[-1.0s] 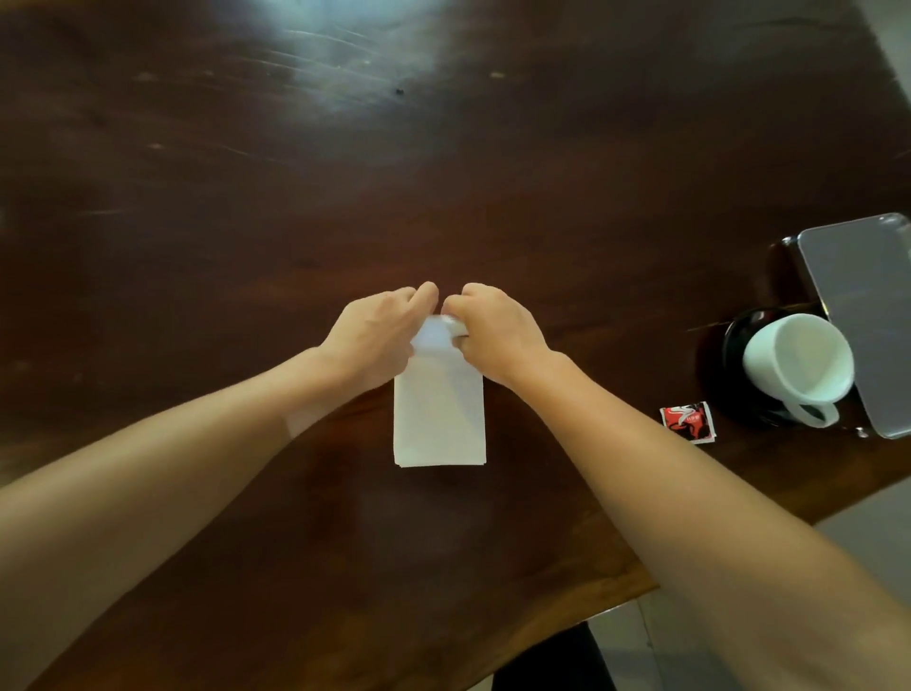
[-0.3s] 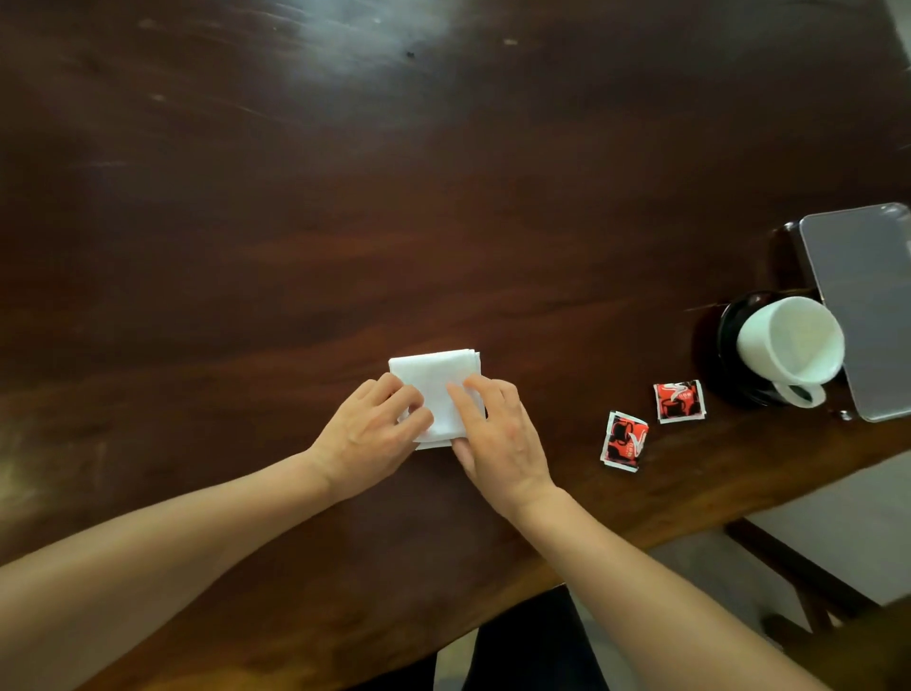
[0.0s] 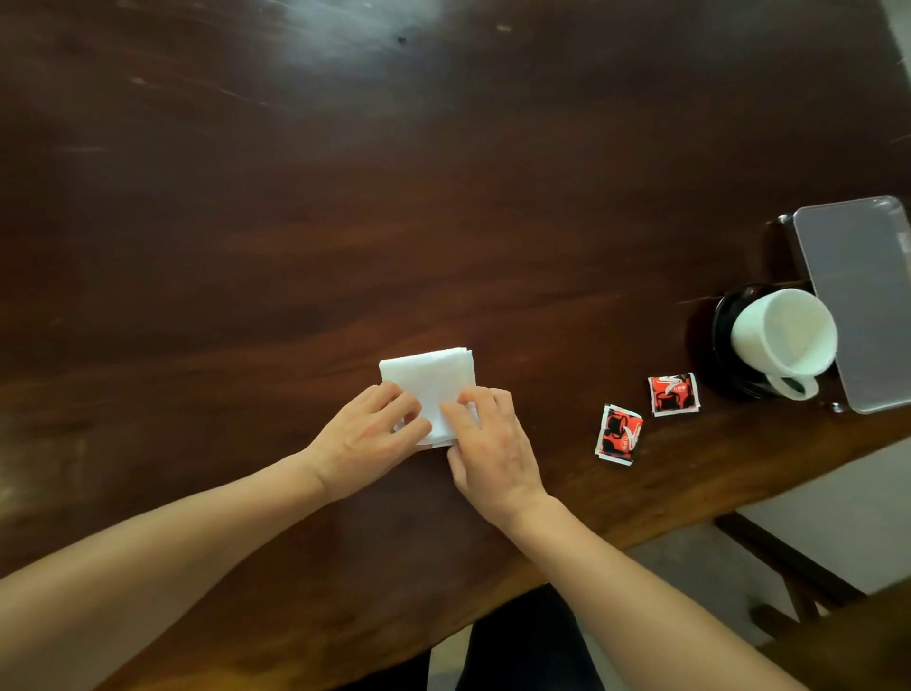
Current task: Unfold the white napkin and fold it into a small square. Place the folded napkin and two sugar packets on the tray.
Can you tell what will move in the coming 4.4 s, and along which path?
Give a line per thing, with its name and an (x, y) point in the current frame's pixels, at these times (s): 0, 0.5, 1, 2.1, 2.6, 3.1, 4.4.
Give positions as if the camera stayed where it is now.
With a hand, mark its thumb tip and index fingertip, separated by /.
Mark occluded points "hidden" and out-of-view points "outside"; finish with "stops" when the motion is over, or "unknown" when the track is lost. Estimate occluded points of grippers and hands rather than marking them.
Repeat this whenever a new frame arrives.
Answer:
white napkin: (430, 398) (431, 395) (444, 404) (448, 413) (458, 403) (658, 347) (865, 240)
left hand: (409, 437)/(412, 429) (431, 426)/(439, 417) (424, 430)/(409, 353) (437, 442)/(432, 365) (464, 408)/(451, 389) (620, 254)/(623, 329) (841, 247)/(843, 241)
right hand: (452, 452)/(447, 416) (392, 377)/(399, 339) (378, 403)/(422, 341) (452, 430)/(477, 361) (471, 384)/(494, 352) (722, 278)/(701, 290) outside/(890, 247)

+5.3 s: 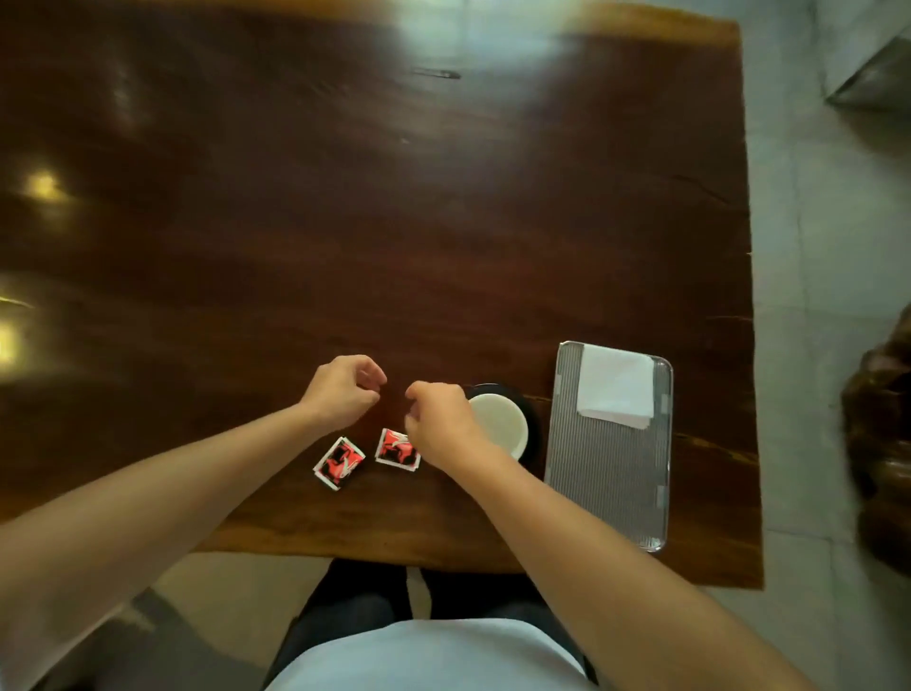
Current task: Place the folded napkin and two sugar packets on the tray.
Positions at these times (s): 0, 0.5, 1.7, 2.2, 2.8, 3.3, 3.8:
red and black sugar packet: (339, 463) (341, 463) (544, 486) (568, 460) (591, 501) (571, 467) (581, 467)
red and black sugar packet: (399, 449) (382, 460) (576, 495) (654, 466) (645, 497) (626, 483) (627, 479)
left hand: (375, 397)/(386, 386) (329, 479)/(344, 432) (558, 499)/(544, 458) (576, 453)/(578, 445) (596, 501)/(605, 498) (562, 481)/(562, 484) (574, 476)/(564, 485)
right hand: (413, 411)/(409, 400) (393, 462)/(391, 441) (570, 458)/(572, 458) (648, 485)/(634, 463) (637, 501)/(637, 503) (631, 498)/(639, 504) (629, 492)/(639, 516)

